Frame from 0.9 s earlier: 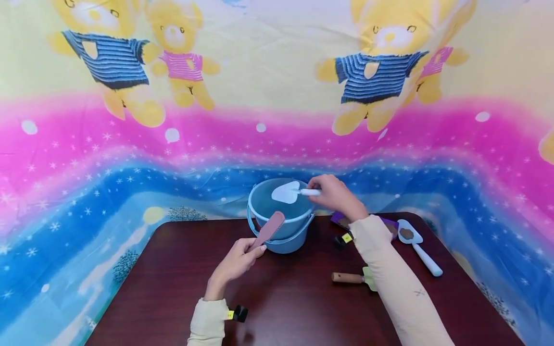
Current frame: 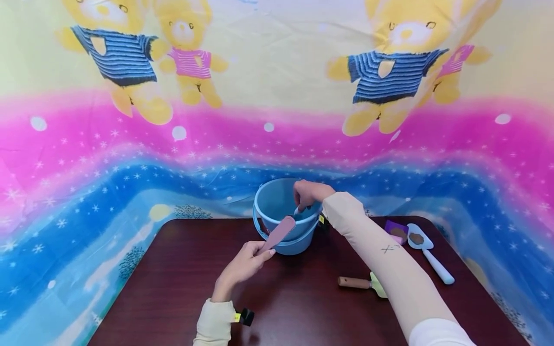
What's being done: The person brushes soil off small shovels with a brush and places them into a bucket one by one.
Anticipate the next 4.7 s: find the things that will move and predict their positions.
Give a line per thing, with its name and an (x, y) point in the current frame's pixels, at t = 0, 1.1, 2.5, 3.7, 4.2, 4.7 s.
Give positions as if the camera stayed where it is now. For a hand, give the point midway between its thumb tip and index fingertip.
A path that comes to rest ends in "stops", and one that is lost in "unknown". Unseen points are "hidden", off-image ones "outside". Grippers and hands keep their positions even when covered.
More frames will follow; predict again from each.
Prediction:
pink brush: (279, 234) (282, 234) (289, 238) (292, 239) stops
small pale blue shovel: (296, 210) hidden (309, 212) stops
green shovel with wooden handle: (369, 284) (369, 284) (390, 284) (375, 275) (375, 279) (378, 283)
left hand: (275, 257) (278, 258) (285, 261) stops

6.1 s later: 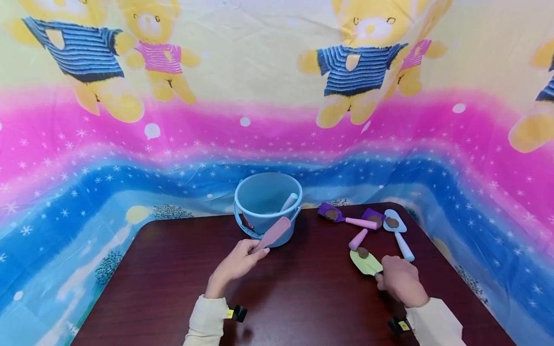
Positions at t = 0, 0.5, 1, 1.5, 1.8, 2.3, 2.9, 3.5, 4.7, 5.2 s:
pink brush: (274, 233) (274, 233) (276, 233) (275, 233) (274, 233) (274, 232) (277, 235) (284, 243) (270, 241) (269, 240)
green shovel with wooden handle: (374, 269) (378, 270) (377, 266) (364, 262) (348, 258) (319, 249) (301, 247) (297, 248) (307, 247) (306, 249)
right hand: (385, 279) (393, 281) (390, 278) (378, 274) (360, 269) (331, 259) (314, 255) (307, 256) (320, 256) (318, 258)

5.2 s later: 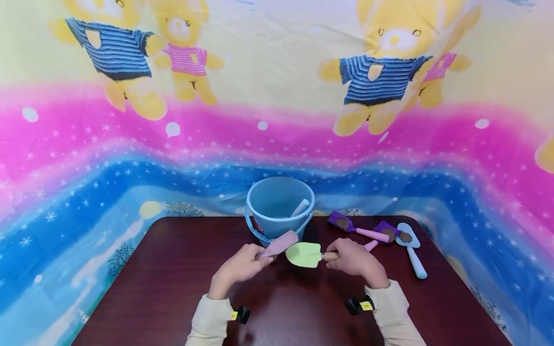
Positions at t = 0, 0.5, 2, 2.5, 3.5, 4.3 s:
pink brush: (280, 244) (302, 252) (284, 246) (296, 249) (296, 249) (282, 242)
left hand: (272, 266) (294, 274) (273, 268) (287, 271) (287, 272) (274, 265)
right hand: (329, 266) (326, 266) (339, 262) (329, 264) stops

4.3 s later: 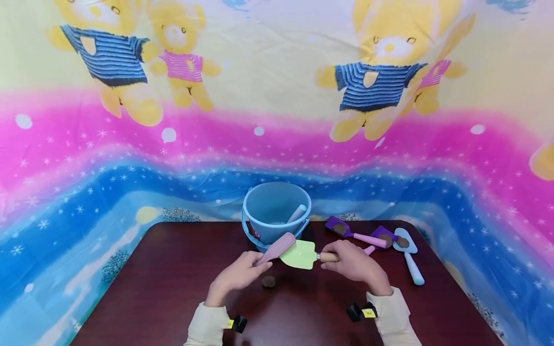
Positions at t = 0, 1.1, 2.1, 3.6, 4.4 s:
pink brush: (278, 248) (292, 251) (276, 244) (277, 240) (300, 253)
green shovel with wooden handle: (313, 256) (308, 259) (315, 254) (302, 259) (297, 260)
left hand: (270, 271) (281, 275) (267, 268) (269, 266) (295, 275)
right hand: (326, 267) (317, 267) (333, 264) (314, 266) (311, 264)

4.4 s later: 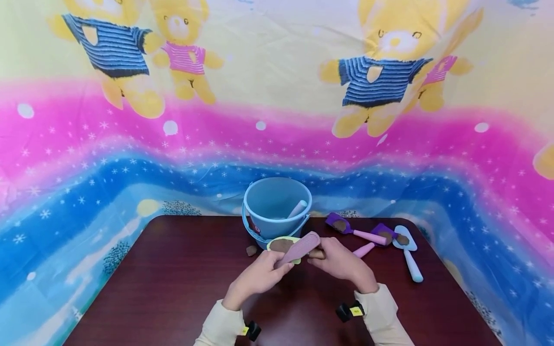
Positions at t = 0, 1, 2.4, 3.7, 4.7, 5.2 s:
pink brush: (300, 248) (291, 246) (300, 247) (270, 236) (294, 241) (289, 241)
green shovel with wooden handle: (297, 256) (310, 249) (311, 251) (311, 246) (309, 246) (314, 245)
left hand: (294, 270) (279, 269) (290, 271) (259, 259) (284, 266) (281, 264)
right hand: (310, 259) (320, 256) stops

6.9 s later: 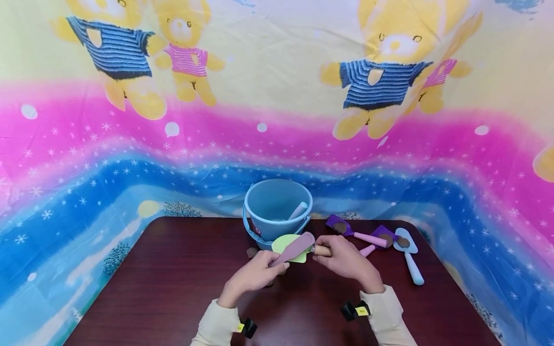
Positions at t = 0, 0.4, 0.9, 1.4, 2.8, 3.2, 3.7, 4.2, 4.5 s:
pink brush: (295, 248) (291, 245) (278, 240) (271, 240) (284, 253) stops
green shovel with wooden handle: (308, 251) (311, 247) (323, 241) (325, 223) (280, 217) (281, 217) stops
left hand: (286, 271) (284, 268) (270, 263) (261, 264) (275, 273) stops
right hand: (317, 257) (321, 256) (331, 251) (332, 233) (284, 217) (285, 218) (300, 187) (351, 206) (359, 226)

